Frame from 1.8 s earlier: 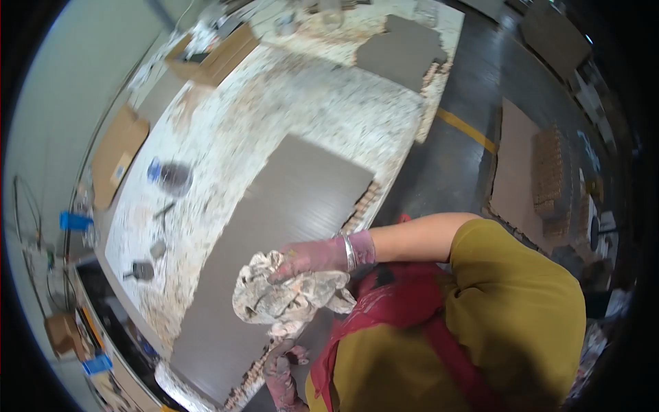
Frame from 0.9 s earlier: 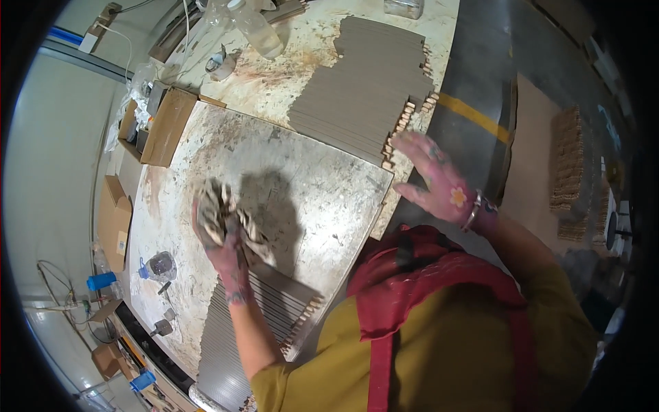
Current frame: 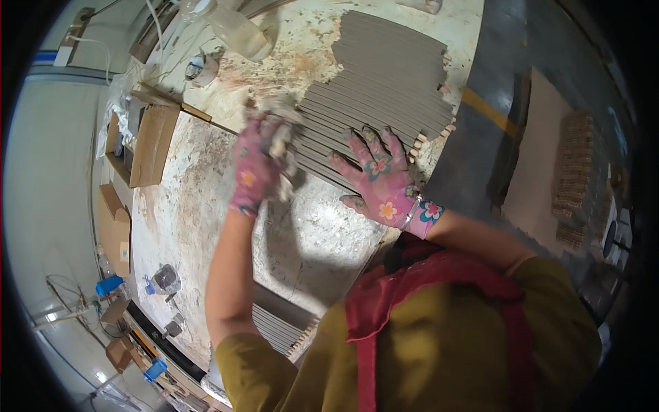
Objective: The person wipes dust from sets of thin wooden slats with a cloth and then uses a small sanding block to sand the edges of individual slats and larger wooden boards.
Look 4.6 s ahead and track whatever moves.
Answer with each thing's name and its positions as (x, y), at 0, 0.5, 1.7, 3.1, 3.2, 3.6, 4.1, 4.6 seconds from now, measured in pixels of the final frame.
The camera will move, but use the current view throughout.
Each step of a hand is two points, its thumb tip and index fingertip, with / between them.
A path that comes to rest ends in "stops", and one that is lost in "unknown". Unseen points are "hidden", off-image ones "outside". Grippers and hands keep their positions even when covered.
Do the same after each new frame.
stained white cloth: (276, 142) (261, 128) (302, 91) (379, 69) (368, 66) (385, 60) (349, 51) (374, 41)
left hand: (283, 150)/(283, 119) (258, 125)/(256, 101) (306, 92)/(305, 63) (371, 81)/(374, 45) (364, 83)/(368, 48) (385, 76)/(393, 45) (354, 57)/(356, 27) (376, 54)/(373, 17)
right hand: (345, 199)/(337, 157) (345, 202)/(336, 157) (369, 163)/(366, 118) (394, 136)/(392, 97) (394, 138)/(393, 99) (405, 103)/(416, 65) (401, 103)/(411, 65) (402, 108)/(411, 67)

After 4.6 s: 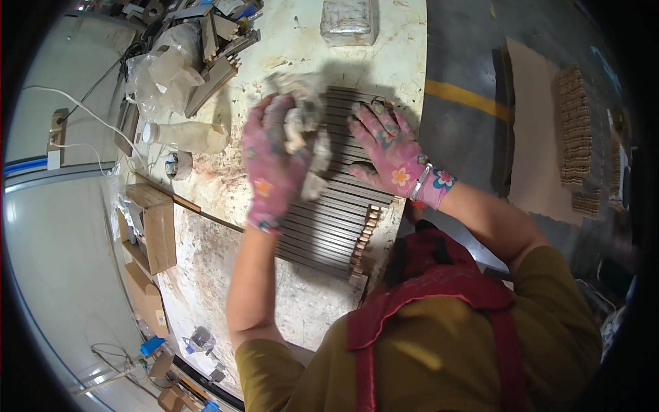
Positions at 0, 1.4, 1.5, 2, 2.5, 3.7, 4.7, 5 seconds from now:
stained white cloth: (299, 126) (383, 143) (405, 135) (201, 88) (261, 116) (274, 111) (224, 127) (257, 89)
left hand: (306, 136)/(288, 100) (293, 102)/(291, 79) (287, 103)/(282, 78) (209, 82)/(192, 72) (283, 128)/(290, 103) (294, 135)/(305, 112) (267, 125)/(265, 116) (284, 111)/(295, 83)
right hand: (354, 172)/(353, 124) (398, 168)/(379, 150) (413, 148)/(390, 125) (341, 77)/(333, 41) (343, 113)/(344, 85) stops

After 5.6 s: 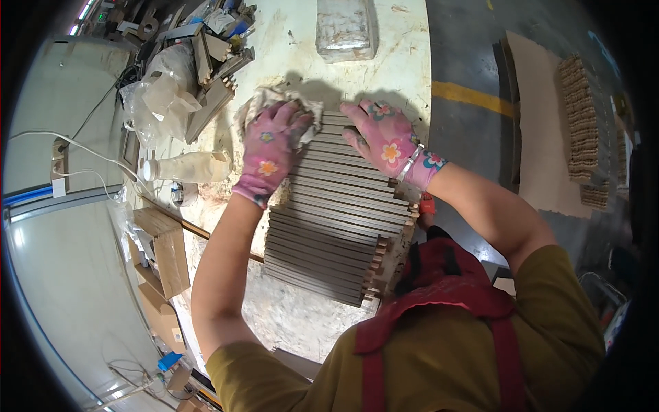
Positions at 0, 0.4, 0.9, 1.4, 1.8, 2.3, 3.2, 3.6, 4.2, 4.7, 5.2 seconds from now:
stained white cloth: (280, 113) (267, 118) (249, 115) (247, 118) (264, 115) (273, 114) (307, 288) (324, 331) (345, 345) (315, 341) (273, 281)
left hand: (300, 142)/(311, 117) (290, 138)/(301, 119) (265, 120)/(269, 112) (272, 122)/(269, 109) (277, 115)/(265, 101) (277, 120)/(262, 107) (261, 357)/(243, 315) (294, 338)/(294, 318) (297, 373)/(295, 344) (317, 374)/(252, 385) (235, 362)/(216, 333)
right hand: (348, 134)/(346, 106) (349, 134)/(347, 108) (346, 135)/(348, 110) (348, 133)/(350, 109) (354, 121)/(355, 112) (372, 111)/(361, 112) (321, 280)/(301, 254) (319, 336)/(304, 332) (333, 318)/(317, 330) (288, 340)/(251, 338) (280, 231)/(266, 216)

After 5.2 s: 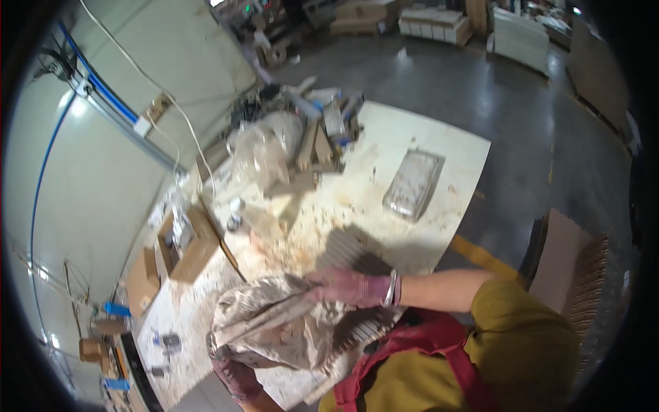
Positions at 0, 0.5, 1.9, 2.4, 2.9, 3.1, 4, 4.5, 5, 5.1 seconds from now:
stained white cloth: (276, 321) (318, 303) (318, 226) (331, 240) (320, 241) (368, 196) (338, 236) (336, 222) (355, 242) (379, 260)
clear plastic bottle with white cap: (259, 220) (259, 220) (279, 219) (257, 236) (271, 232) (252, 213) (253, 229) stops
left hand: (214, 349)/(212, 326) (268, 291)/(265, 268) (286, 229)/(279, 202) (254, 236)/(270, 213) (269, 236)/(267, 212) (261, 221)/(242, 209) (403, 272)/(410, 259) (407, 274)/(416, 264) (344, 230)/(343, 221) (346, 226)/(344, 222)
right hand: (301, 300)/(295, 286) (336, 264)/(315, 255) (319, 208)/(324, 199) (343, 225)/(333, 229) (337, 216)/(331, 223) (390, 179)/(374, 182) (352, 243)/(336, 238) (339, 223)/(330, 225) (370, 261)/(358, 250) (389, 273)/(373, 265)

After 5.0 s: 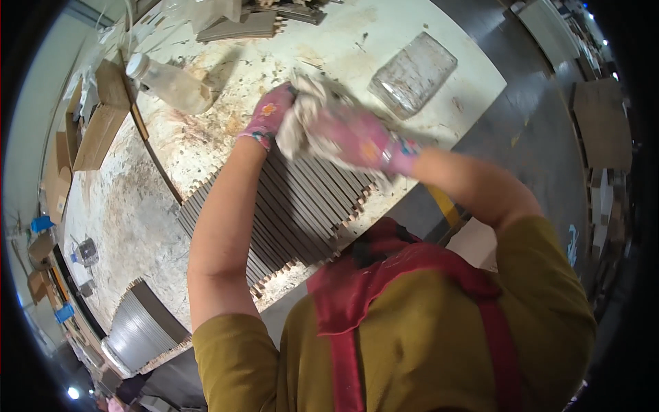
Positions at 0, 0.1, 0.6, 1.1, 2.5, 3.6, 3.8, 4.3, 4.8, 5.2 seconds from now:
stained white cloth: (319, 122) (348, 155) (394, 195) (352, 151) (298, 100) (336, 62) stops
set of gray wooden slats: (283, 198) (283, 198) (283, 198) (283, 198) (283, 198) (283, 198) (286, 194) (283, 211) (283, 204) (269, 180)
left hand: (304, 101)/(303, 88) (308, 96)/(306, 89) (309, 87)/(307, 90) (310, 88)/(308, 87) (380, 182)/(386, 165) (191, 188)/(183, 172) (253, 170)/(243, 161) (269, 164)/(252, 129) (229, 230)/(204, 214) (210, 150)/(202, 132)
right hand: (333, 153)/(320, 133) (357, 176)/(337, 160) (409, 208)/(388, 193) (362, 174)/(342, 153) (315, 116)/(287, 104) (304, 111)/(292, 88) (289, 128)/(281, 112) (282, 125)/(273, 109) (355, 178)/(356, 157) (340, 219)/(332, 219)

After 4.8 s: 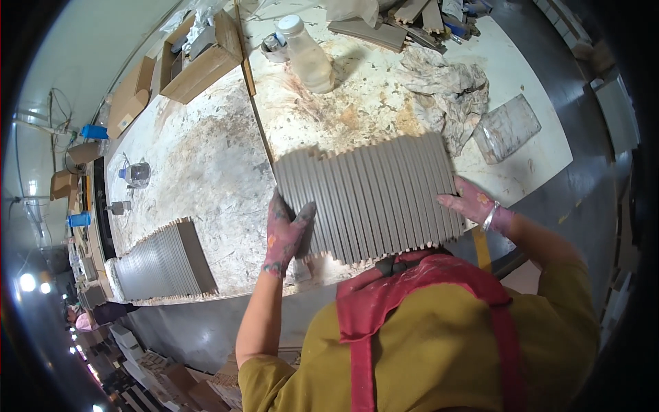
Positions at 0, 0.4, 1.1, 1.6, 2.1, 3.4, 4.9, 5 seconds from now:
stained white cloth: (447, 95) (447, 95) (447, 95) (447, 95) (451, 78) (374, 156) stops
set of gray wooden slats: (366, 201) (360, 176) (348, 175) (337, 155) stops
set of gray wooden slats: (181, 260) (181, 260) (181, 260) (181, 260) (181, 260) (179, 263) (214, 146) (206, 145)
left hand: (311, 205)/(289, 183) (318, 128)/(311, 110) (318, 107)/(310, 85) (193, 238)/(187, 228) (164, 313)/(160, 309) (180, 294)/(171, 293) (196, 116)/(188, 99) (188, 124)/(183, 108)
right hand: (437, 200)/(439, 182) (412, 231)/(402, 229) (342, 251)/(335, 260) (447, 99)/(449, 70) (477, 67)/(464, 57) (205, 253)/(209, 222) (214, 193)/(219, 193) (215, 189)/(216, 189)

